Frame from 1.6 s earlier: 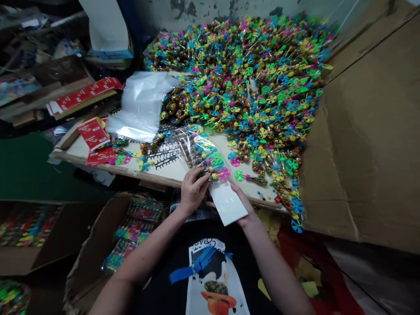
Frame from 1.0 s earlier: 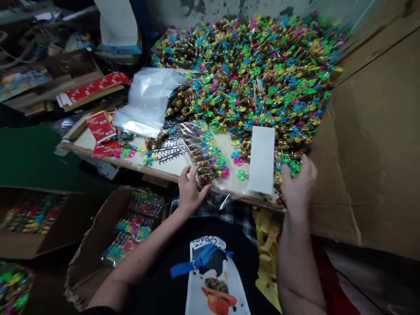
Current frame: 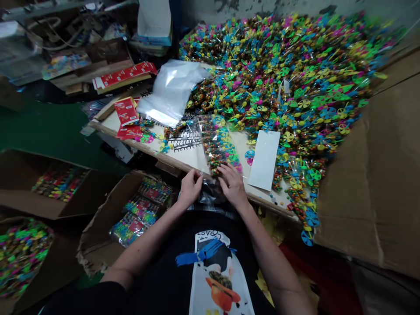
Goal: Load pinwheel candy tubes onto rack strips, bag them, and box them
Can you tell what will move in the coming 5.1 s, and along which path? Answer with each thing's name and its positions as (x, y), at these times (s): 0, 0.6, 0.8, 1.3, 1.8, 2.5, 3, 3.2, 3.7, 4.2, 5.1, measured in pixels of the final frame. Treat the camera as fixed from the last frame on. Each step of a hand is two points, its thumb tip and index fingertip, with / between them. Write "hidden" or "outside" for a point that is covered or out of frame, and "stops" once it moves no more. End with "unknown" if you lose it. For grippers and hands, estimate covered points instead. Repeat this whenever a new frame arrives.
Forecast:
clear bag of pinwheel candy tubes: (219, 151) (217, 149) (216, 150) (216, 149) (214, 147) (210, 149) (207, 149) (207, 149) (208, 157) (212, 159) (212, 157)
left hand: (201, 176)/(199, 180) (201, 165)/(202, 165) (203, 155)/(203, 161) (203, 176)/(200, 178) (211, 187)/(204, 195) (203, 204)/(199, 209) (198, 213)/(198, 212) (196, 212)/(198, 213) (199, 208)/(193, 217) (185, 202)/(185, 192) (190, 182)/(191, 189)
right hand: (220, 177)/(215, 168) (215, 176)/(214, 163) (211, 179)/(210, 165) (215, 174)/(211, 162) (214, 168)/(205, 157) (236, 204)/(235, 193) (197, 207)/(197, 208) (197, 208)/(198, 210) (208, 224)/(207, 227) unknown

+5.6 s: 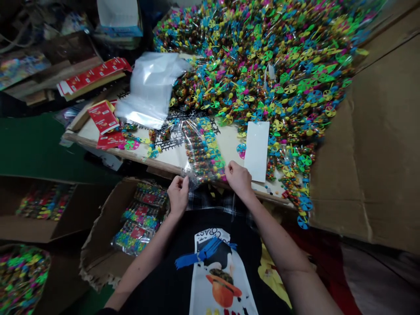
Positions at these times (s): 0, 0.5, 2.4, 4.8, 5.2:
clear bag of pinwheel candy tubes: (203, 152) (205, 150) (198, 153) (215, 152) (215, 152)
folded strip of red labels with yellow backing: (104, 117) (104, 117) (104, 117) (97, 99) (184, 118)
left hand: (187, 177)/(186, 187) (206, 180)/(203, 168) (201, 177)/(199, 163) (87, 97)/(78, 96) (166, 119)/(161, 121)
right hand: (227, 168)/(227, 172) (244, 174)/(242, 175) (197, 162)/(207, 169) unknown

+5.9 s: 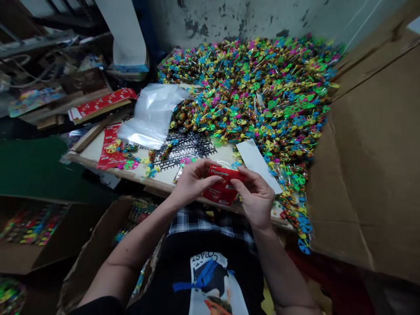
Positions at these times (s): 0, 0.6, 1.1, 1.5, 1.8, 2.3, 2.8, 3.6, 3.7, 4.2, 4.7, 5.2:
folded strip of red labels with yellow backing: (222, 185) (217, 186) (216, 186) (217, 192) (216, 193) (213, 197) (212, 197) (217, 188) (217, 187) (213, 190) (214, 178) (216, 190)
left hand: (225, 179)/(221, 169) (216, 174)/(219, 174) (216, 180)/(220, 182) (217, 182)/(220, 184) (219, 183)/(220, 186) (223, 183)/(219, 185) (222, 181)/(218, 184) (218, 185)/(215, 184) (218, 184)/(215, 186) (217, 188)/(218, 193) (215, 192)/(222, 195) (217, 207)/(217, 192)
right hand: (232, 178)/(234, 169) (231, 175)/(229, 168) (222, 180)/(220, 179) (223, 181)/(226, 181) (222, 181)/(225, 182) (219, 182)/(223, 182) (220, 179)/(223, 182) (225, 188)/(225, 184) (225, 189)/(225, 184) (216, 189)/(213, 193) (219, 196)/(221, 202) (227, 201)/(224, 204)

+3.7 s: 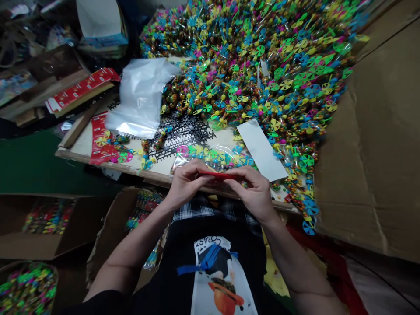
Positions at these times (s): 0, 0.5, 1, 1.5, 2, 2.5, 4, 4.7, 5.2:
clear bag of pinwheel candy tubes: (211, 159) (211, 159) (211, 159) (211, 159) (211, 159) (211, 159) (186, 186) (107, 262) (114, 249)
folded strip of red labels with yellow backing: (216, 178) (212, 181) (212, 167) (215, 181) (189, 221) (165, 206) (111, 134) stops
single red sticker label: hidden hidden hidden (219, 192) (223, 167) (209, 164) (200, 175) (114, 256) hidden
left hand: (216, 175)/(213, 177) (215, 179)/(217, 184) (213, 183)/(221, 186) (216, 199)/(217, 183) (189, 228)/(187, 226) (162, 208)/(164, 205) (170, 178)/(167, 175) (123, 248)/(120, 252) unknown
right hand: (225, 179)/(224, 174) (214, 181)/(211, 185) (218, 188)/(221, 194) (226, 194)/(223, 198) (221, 155)/(225, 141) (201, 159)/(197, 150) (224, 185)/(230, 173) (156, 221)/(167, 199) (158, 224)/(170, 210)

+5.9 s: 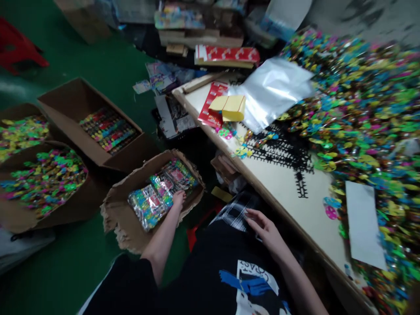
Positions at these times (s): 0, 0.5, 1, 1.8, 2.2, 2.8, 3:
white rectangular card: (364, 224) (364, 224) (364, 224) (364, 224) (367, 223) outside outside
black plastic rack strip: (300, 179) (300, 179) (309, 186) (329, 196) (330, 204) (331, 205) (329, 210)
left hand: (187, 186)/(185, 188) (268, 153)/(267, 149) (288, 159)/(289, 147) (376, 155)/(347, 157) (374, 174)/(346, 170) (373, 195)/(347, 186) (367, 199)/(346, 192)
right hand: (247, 218)/(244, 211) (317, 212)/(308, 206) (312, 195)/(313, 197) (319, 214)/(319, 219) (373, 229)/(390, 225) (397, 227)/(389, 220) (363, 202)/(364, 205)

